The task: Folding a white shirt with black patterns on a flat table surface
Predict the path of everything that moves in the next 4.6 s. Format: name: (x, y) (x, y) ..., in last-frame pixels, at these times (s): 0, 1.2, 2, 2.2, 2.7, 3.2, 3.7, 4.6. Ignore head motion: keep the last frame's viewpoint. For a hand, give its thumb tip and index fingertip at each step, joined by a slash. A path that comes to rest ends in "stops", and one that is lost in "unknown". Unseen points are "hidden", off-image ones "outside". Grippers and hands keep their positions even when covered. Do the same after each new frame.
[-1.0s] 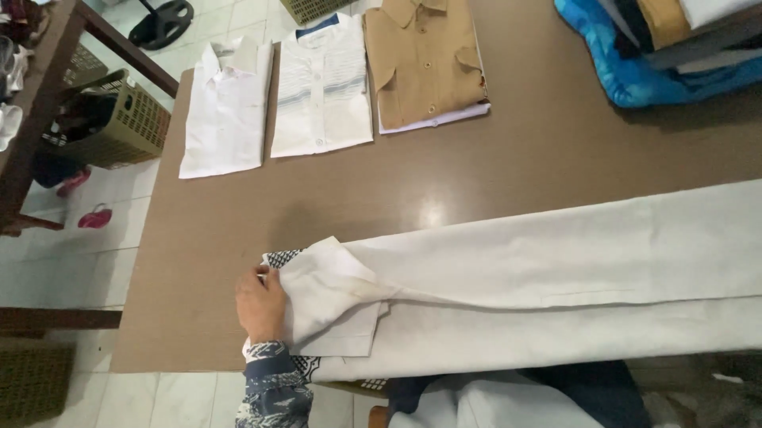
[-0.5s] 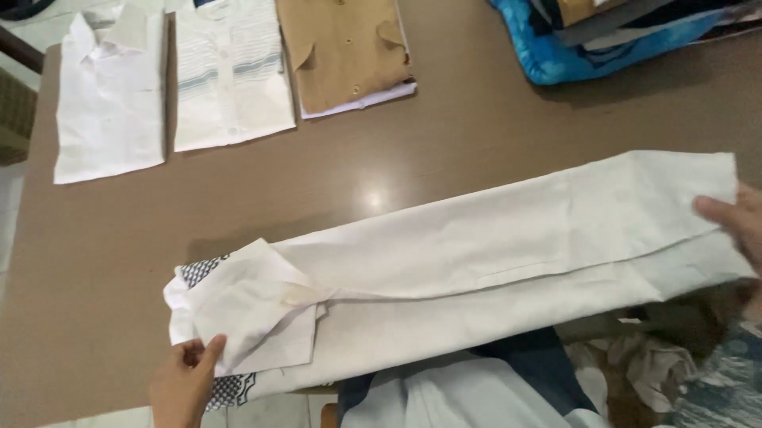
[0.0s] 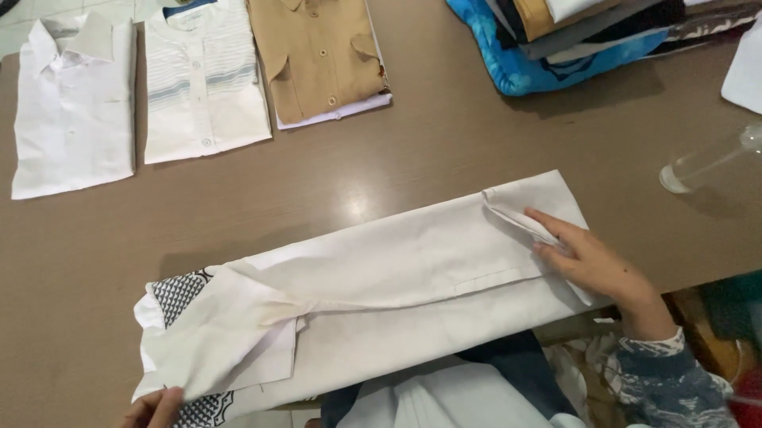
white shirt with black patterns: (375, 297) (419, 280) (332, 307) (325, 311) (323, 320) (330, 309) (307, 310) (282, 280)
left hand: (181, 391)/(180, 401) (321, 312)/(325, 282) (224, 331)/(245, 314) (211, 335)/(232, 326) (212, 340)/(213, 328) (246, 258)/(251, 260) (226, 297)/(270, 341) (209, 222)/(210, 204)
right hand: (537, 247)/(525, 210) (517, 226)/(521, 209) (439, 277)/(432, 261) (432, 270)/(433, 257) (416, 271)/(432, 253) (407, 268)/(424, 250) (364, 274)/(353, 257) (335, 338)/(304, 292)

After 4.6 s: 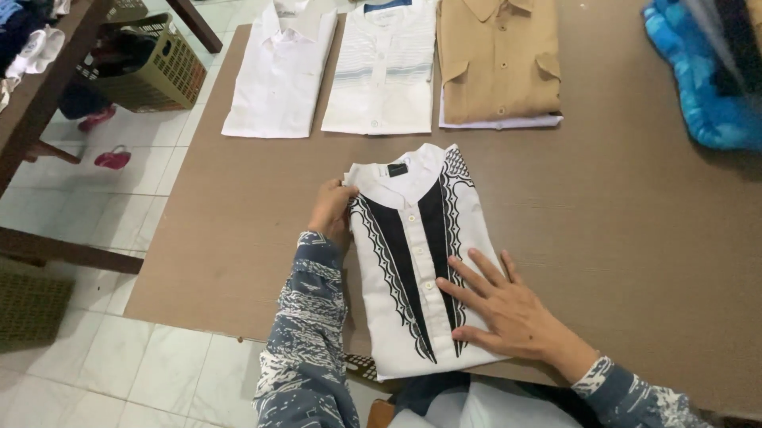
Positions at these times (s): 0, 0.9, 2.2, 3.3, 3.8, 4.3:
white shirt with black patterns: (423, 262) (443, 271) hidden hidden hidden hidden
white shirt with blue-grey stripes: (381, 71) (399, 81) (428, 274) (406, 241) (386, 98) (388, 64)
left hand: (356, 192)/(359, 177) (379, 80)/(368, 89) (420, 384)/(406, 358) (397, 351)/(440, 292) (356, 171)/(403, 142) (352, 131)/(381, 91)
right hand: (455, 332)/(440, 279) (505, 272)/(496, 256) (464, 253)/(450, 243) (592, 222)/(594, 198) (591, 215)/(591, 193) (592, 210)/(593, 191)

